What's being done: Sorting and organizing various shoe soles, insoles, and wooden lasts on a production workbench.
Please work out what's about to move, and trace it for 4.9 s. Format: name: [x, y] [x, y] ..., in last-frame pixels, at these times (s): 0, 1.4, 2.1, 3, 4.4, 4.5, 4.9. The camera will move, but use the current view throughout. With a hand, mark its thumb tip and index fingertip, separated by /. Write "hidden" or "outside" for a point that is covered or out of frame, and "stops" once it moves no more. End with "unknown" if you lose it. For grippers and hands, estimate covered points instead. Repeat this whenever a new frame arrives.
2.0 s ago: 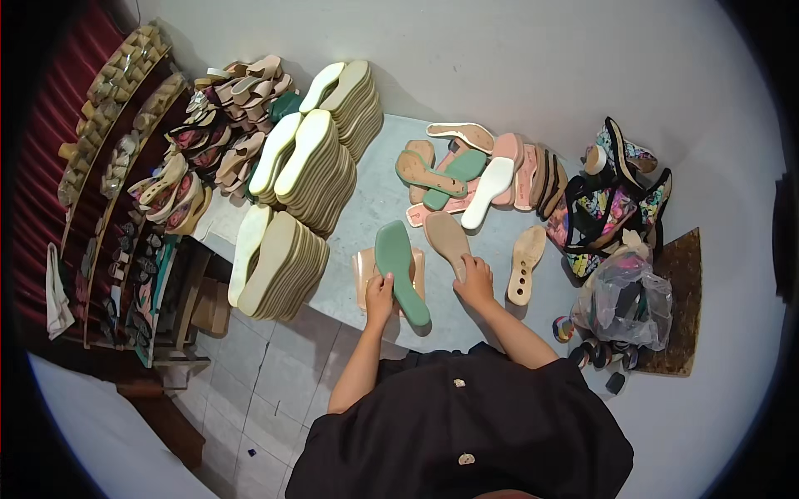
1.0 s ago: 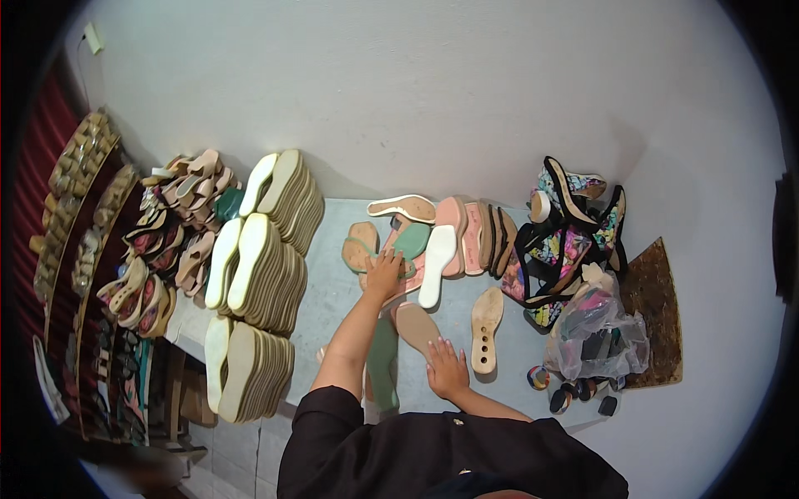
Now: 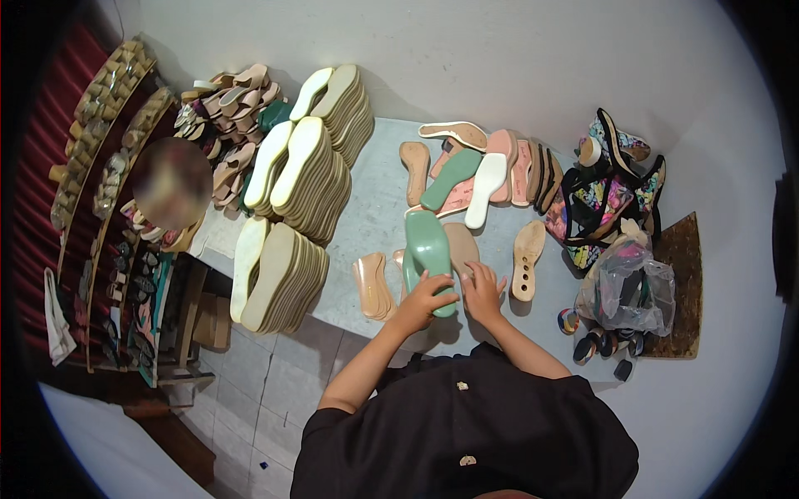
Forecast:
green insole with tan underside: [432, 258] [465, 263] stops
green insole: [451, 178] [443, 184] [415, 281] [424, 277] hidden hidden hidden
white insole: [486, 188] [486, 188] [486, 188] [486, 188] [424, 277] stops
left hand: [438, 309]/[456, 298] [437, 211]/[427, 193] [421, 324]/[398, 312] [423, 310]/[407, 290] [419, 294]/[413, 296] [420, 294]/[414, 297] [429, 298]/[410, 292]
right hand: [463, 280]/[473, 261] [457, 291]/[464, 260] [463, 287]/[471, 253] [461, 280]/[474, 249] [454, 297]/[458, 283] [459, 296]/[463, 283] [461, 293]/[469, 260]

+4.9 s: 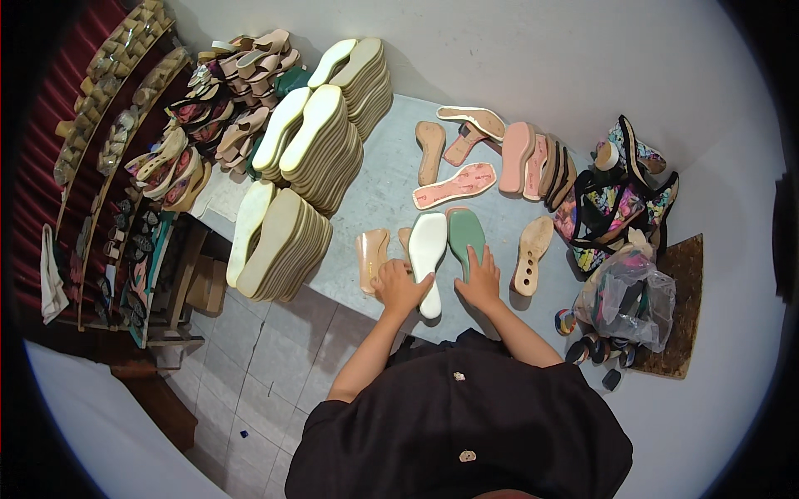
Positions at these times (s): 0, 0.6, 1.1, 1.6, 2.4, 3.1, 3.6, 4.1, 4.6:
white insole: [427, 261] [429, 243] stops
pink insole: [516, 157] [518, 153] [515, 162] [441, 203] [417, 230] [393, 228] [385, 249] [426, 260] [445, 261]
tan insole: hidden hidden hidden hidden [440, 221] [433, 258] [430, 263] [404, 252] hidden
left hand: [428, 282]/[408, 274] [442, 281]/[434, 250] [440, 280]/[432, 248] [432, 245]/[433, 232] [411, 254]/[413, 249] [385, 249]/[388, 247] [379, 269]/[380, 266] [419, 281]/[417, 275] [435, 273]/[408, 259]
right hand: [460, 280]/[471, 248] [502, 187]/[526, 178] [505, 190]/[517, 192] [457, 259]/[464, 249] [447, 280]/[443, 277] [446, 298]/[444, 297] [450, 305]/[453, 296] [439, 278]/[440, 273] [453, 280]/[459, 279]

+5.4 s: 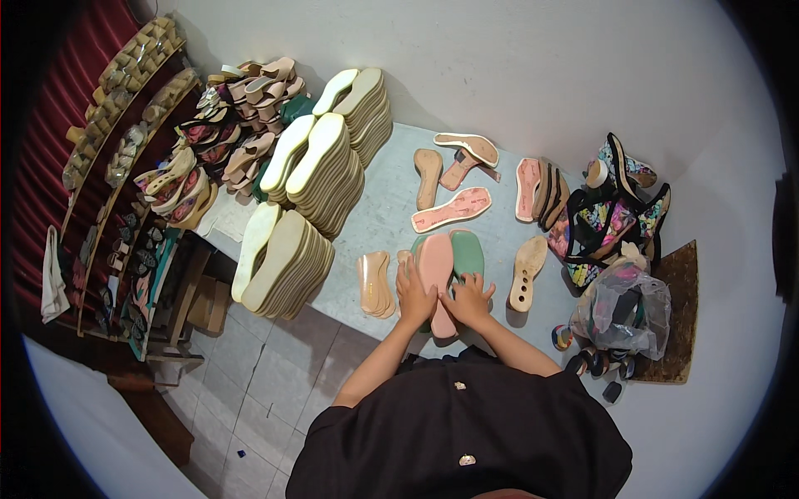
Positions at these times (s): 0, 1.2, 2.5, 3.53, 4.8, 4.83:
tan insole with light brown underside: [427, 177] [426, 169] [423, 276] [432, 269] stops
white insole with tan underside: [468, 146] [468, 146] [468, 146] [467, 146] [474, 169] [472, 168]
left hand: [435, 286]/[409, 258] [441, 292]/[406, 272] [411, 284]/[397, 266] [446, 306]/[440, 277] stops
right hand: [443, 298]/[451, 293] [418, 200]/[431, 191] [443, 308]/[446, 311] [485, 174]/[497, 161] [487, 192]/[498, 198] [486, 191]/[497, 197]

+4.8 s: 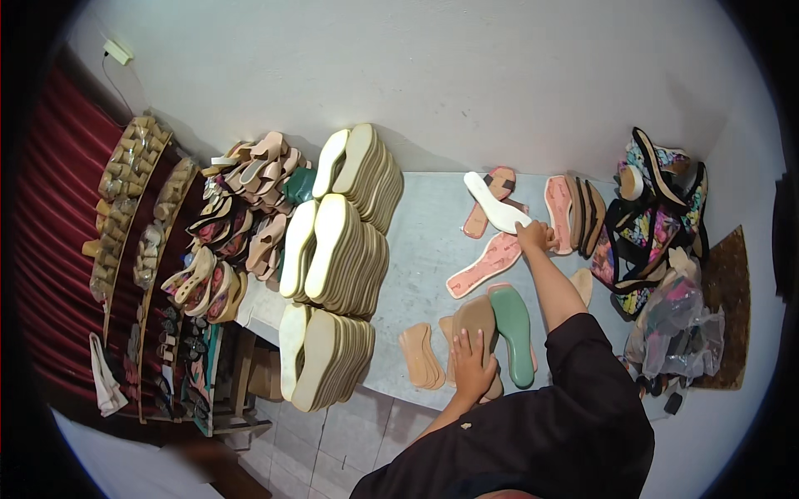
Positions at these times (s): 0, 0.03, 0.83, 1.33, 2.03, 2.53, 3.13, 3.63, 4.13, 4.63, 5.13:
green insole: hidden hidden hidden hidden hidden hidden [484, 348] [463, 376] [469, 372] [471, 364] [474, 371]
green insole: hidden hidden hidden hidden [459, 320] [469, 334] [483, 353] [462, 380] [467, 378] stops
white insole: hidden hidden hidden hidden hidden hidden [481, 360] [461, 385] [465, 384] stops
pink insole: hidden hidden hidden hidden [472, 331] [473, 349] [475, 371] [458, 397] [461, 396] [463, 387] [466, 391]
tan insole: hidden hidden hidden hidden hidden hidden [478, 365] [460, 392] [463, 390] [466, 381] [469, 385]
tan insole with light brown underside: [476, 336] [476, 336] [476, 336] [476, 336] [488, 336] [469, 361] [468, 387] [450, 410] [457, 410] [459, 402] [460, 403]
white insole with tan underside: [497, 207] [495, 207] [534, 315] [513, 339] stops
left hand: [494, 357]/[481, 332] [493, 358]/[481, 332] [490, 353]/[473, 324] [490, 350]/[445, 335] [494, 346]/[455, 327] [477, 373]/[465, 341] [406, 380]/[417, 345] [423, 391]/[427, 362] [429, 380]/[446, 360] [426, 365]/[451, 344] [457, 400]/[465, 368]
right hand: [517, 226]/[529, 228] [515, 225]/[528, 226] [533, 249]/[533, 238] [498, 303]/[505, 286] [494, 347]/[498, 339] [476, 394]/[486, 336] [488, 407]/[510, 366] [496, 399]/[492, 374] [475, 406]/[488, 367] [468, 401]/[487, 359] [475, 401]/[484, 367]

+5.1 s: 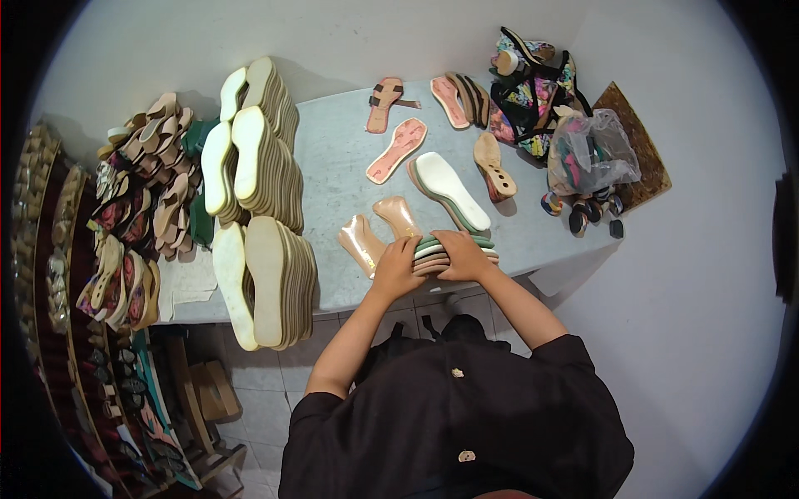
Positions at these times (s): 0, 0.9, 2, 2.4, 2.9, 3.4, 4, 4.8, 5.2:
green insole: [428, 241] [439, 244] [437, 194] hidden hidden hidden hidden hidden hidden
green insole: [428, 246] [439, 249] [438, 199] hidden hidden hidden hidden hidden hidden
white insole: [428, 252] [439, 255] [438, 206] hidden hidden hidden hidden hidden hidden
pink insole: [429, 264] [438, 267] [440, 223] hidden hidden hidden hidden hidden hidden
tan insole with light brown underside: [433, 269] [440, 271] [439, 235] [428, 182] [354, 150] [324, 99] [307, 106] stops
left hand: [425, 279]/[420, 237] [418, 278]/[426, 241] [422, 243]/[413, 203] [424, 200]/[398, 180] [355, 158]/[351, 160] [333, 166]/[326, 168] [318, 150]/[306, 150] [371, 178]/[350, 172] [406, 203]/[391, 188]
right hand: [442, 275]/[436, 234] [455, 280]/[458, 239] [455, 254]/[472, 211] [427, 215]/[430, 189] [379, 193]/[375, 188] [330, 126]/[328, 137] [312, 136]/[329, 135] [462, 176]/[470, 166] [457, 213]/[468, 201]

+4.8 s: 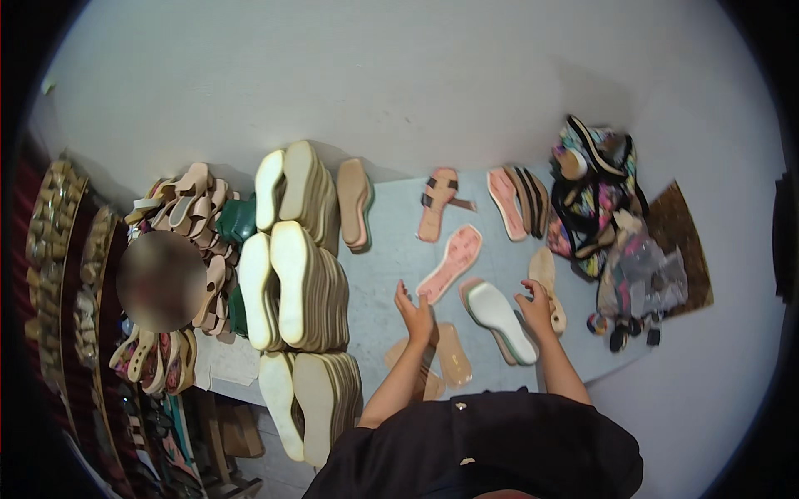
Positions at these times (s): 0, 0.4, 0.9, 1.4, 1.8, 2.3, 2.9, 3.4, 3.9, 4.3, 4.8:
green insole with tan underside: hidden hidden hidden [473, 332] [492, 350] [489, 339] [485, 326] [488, 326] hidden hidden hidden
white insole with tan underside: [502, 322] [499, 318] [484, 327] [480, 345] [499, 361] [498, 337] [491, 335] [494, 337] [454, 290] [397, 225] [390, 209]
left hand: [419, 294]/[396, 284] [453, 327]/[439, 309] [457, 321]/[447, 306] [441, 304]/[432, 290] [488, 359]/[481, 319] [488, 329]/[482, 291] [481, 341]/[473, 301] [483, 339]/[469, 303] [415, 301]/[404, 288] [390, 284]/[384, 277] [412, 290]/[408, 281]
right hand: [513, 299]/[521, 285] [502, 336]/[514, 321] [486, 343]/[500, 317] [491, 355]/[503, 330] [506, 366]/[516, 343] [486, 343]/[504, 320] [498, 352]/[514, 324] [502, 346]/[513, 324] [455, 285]/[460, 276] [404, 221]/[406, 227] [392, 208]/[410, 215]

